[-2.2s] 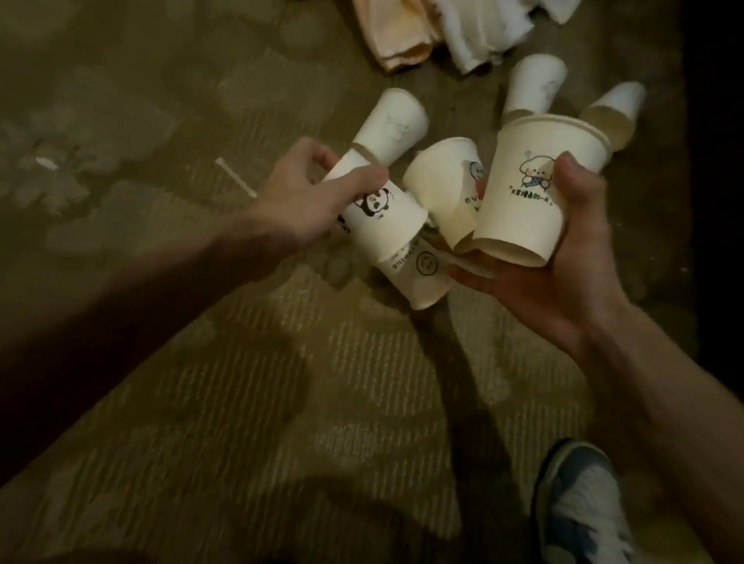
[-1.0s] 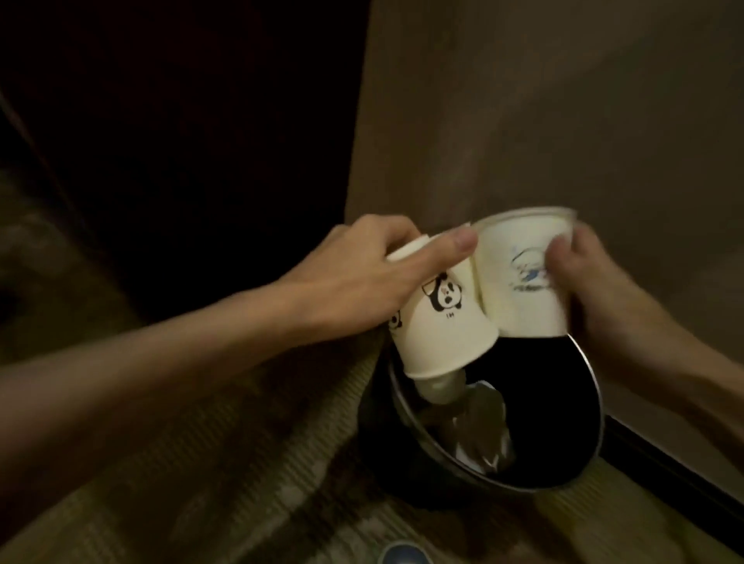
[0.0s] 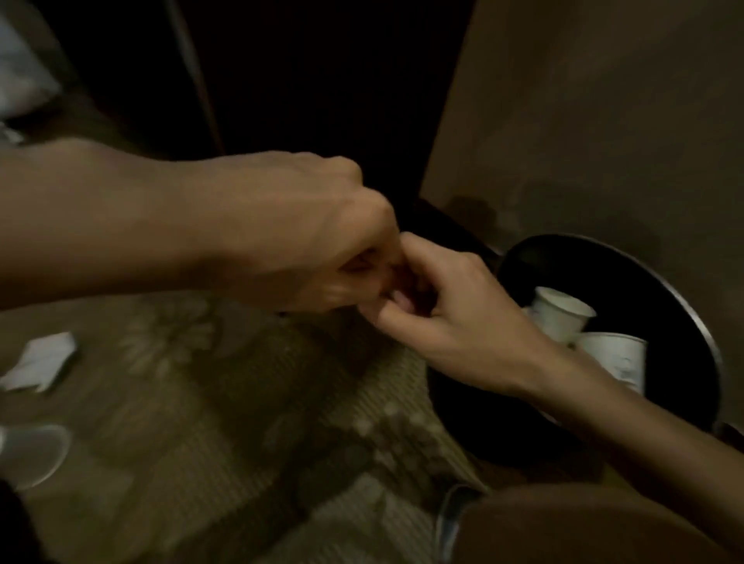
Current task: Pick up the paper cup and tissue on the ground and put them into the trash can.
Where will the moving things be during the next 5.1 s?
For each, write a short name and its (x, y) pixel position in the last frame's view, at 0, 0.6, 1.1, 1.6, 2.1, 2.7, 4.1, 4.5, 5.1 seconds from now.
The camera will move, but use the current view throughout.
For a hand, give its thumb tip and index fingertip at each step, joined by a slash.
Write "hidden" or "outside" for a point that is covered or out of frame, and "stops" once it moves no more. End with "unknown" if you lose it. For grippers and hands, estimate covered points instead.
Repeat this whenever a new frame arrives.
smiley paper cup with slogan: (86, 428) (86, 428) (55, 446) outside outside outside hidden hidden hidden
left hand: (406, 278)/(363, 283) outside outside outside unknown
right hand: (361, 298)/(382, 293) outside outside outside outside outside unknown

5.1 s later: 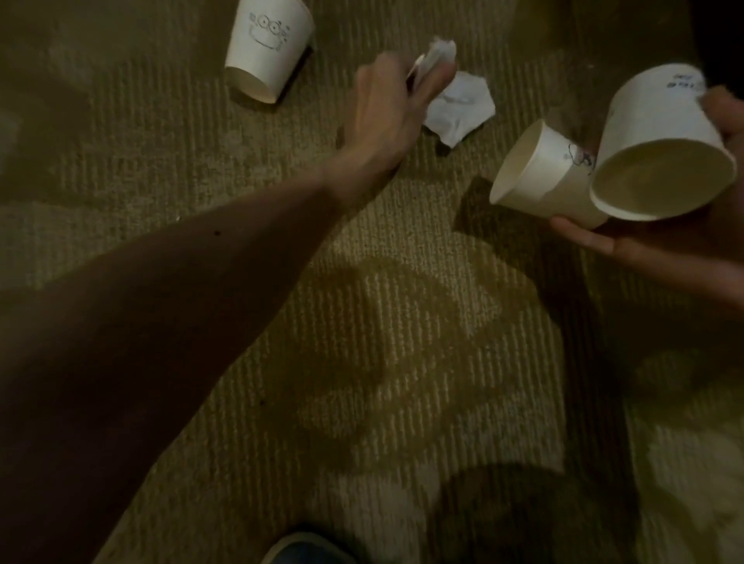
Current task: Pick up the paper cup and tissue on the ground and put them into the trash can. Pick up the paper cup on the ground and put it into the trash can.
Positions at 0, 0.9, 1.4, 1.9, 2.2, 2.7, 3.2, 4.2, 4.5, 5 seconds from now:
crumpled white tissue: (460, 108) hidden hidden hidden outside hidden hidden hidden hidden hidden

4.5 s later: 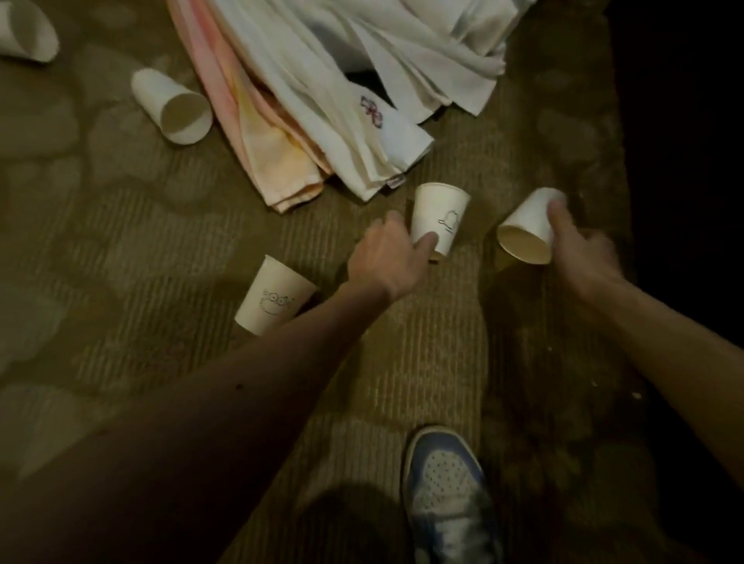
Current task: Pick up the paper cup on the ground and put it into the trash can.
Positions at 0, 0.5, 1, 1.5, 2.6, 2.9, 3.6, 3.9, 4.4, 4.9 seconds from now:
paper cup with cat outline: (438, 219) (437, 214) (211, 217) (186, 321) hidden hidden hidden hidden hidden hidden
white paper cup: (531, 226) (493, 204) (304, 172) (296, 254) hidden hidden hidden hidden hidden hidden
left hand: (433, 232)/(399, 219) (456, 244)/(414, 229) (236, 227)/(225, 219) (176, 311)/(211, 310) unknown
right hand: (558, 197)/(562, 224) (469, 198)/(496, 205) (275, 173)/(273, 177) (256, 276)/(271, 268) unknown

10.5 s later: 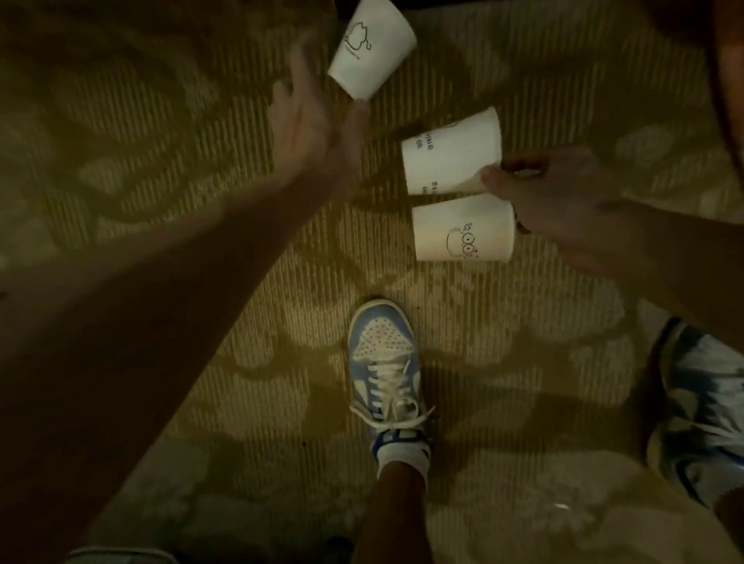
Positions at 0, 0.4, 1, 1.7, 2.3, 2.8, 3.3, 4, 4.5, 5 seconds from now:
paper cup with crab drawing: (464, 229) (480, 219) (525, 357) hidden hidden hidden hidden hidden hidden hidden
smiley paper cup with slogan: (452, 155) (490, 151) (560, 241) hidden hidden hidden hidden hidden hidden hidden
paper cup with cat outline: (371, 49) (380, 43) (528, 126) hidden hidden hidden hidden hidden hidden hidden
left hand: (363, 101)/(311, 35) (393, 82)/(339, 61) (570, 184)/(516, 186) unknown
right hand: (480, 168)/(483, 161) (512, 167)/(511, 172) (587, 263)/(600, 277) unknown

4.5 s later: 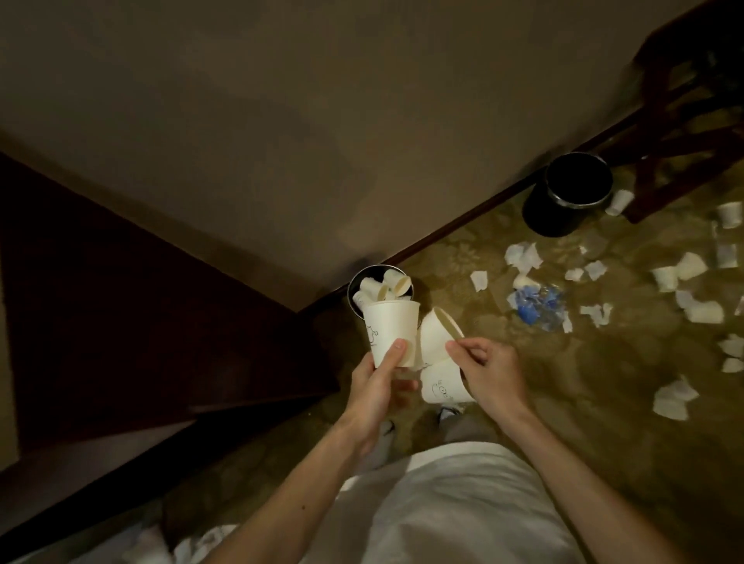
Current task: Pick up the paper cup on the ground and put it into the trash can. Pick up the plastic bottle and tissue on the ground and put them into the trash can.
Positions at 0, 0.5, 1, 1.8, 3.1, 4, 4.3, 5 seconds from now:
paper cup with crab drawing: (448, 383) (426, 326) (406, 329) (390, 317) (384, 291) (377, 271) hidden hidden
smiley paper cup with slogan: (438, 337) (420, 301) (405, 309) (389, 303) (377, 288) (377, 288) (377, 288) hidden
paper cup with cat outline: (391, 331) (385, 294) (363, 297) (360, 293) (360, 293) (360, 293) (360, 293) hidden
left hand: (406, 347)/(405, 349) (393, 300)/(399, 317) (369, 302)/(363, 314) (378, 310)/(372, 304) (381, 290)/(379, 285) (372, 268)/(367, 269) (395, 255)/(383, 259) (533, 291)/(527, 286)
right hand: (446, 345)/(449, 344) (421, 303)/(425, 304) (411, 311)/(412, 315) (394, 303)/(393, 307) (391, 289)/(394, 286) (389, 274)/(392, 274) (411, 276)/(414, 278) (548, 314)/(551, 317)

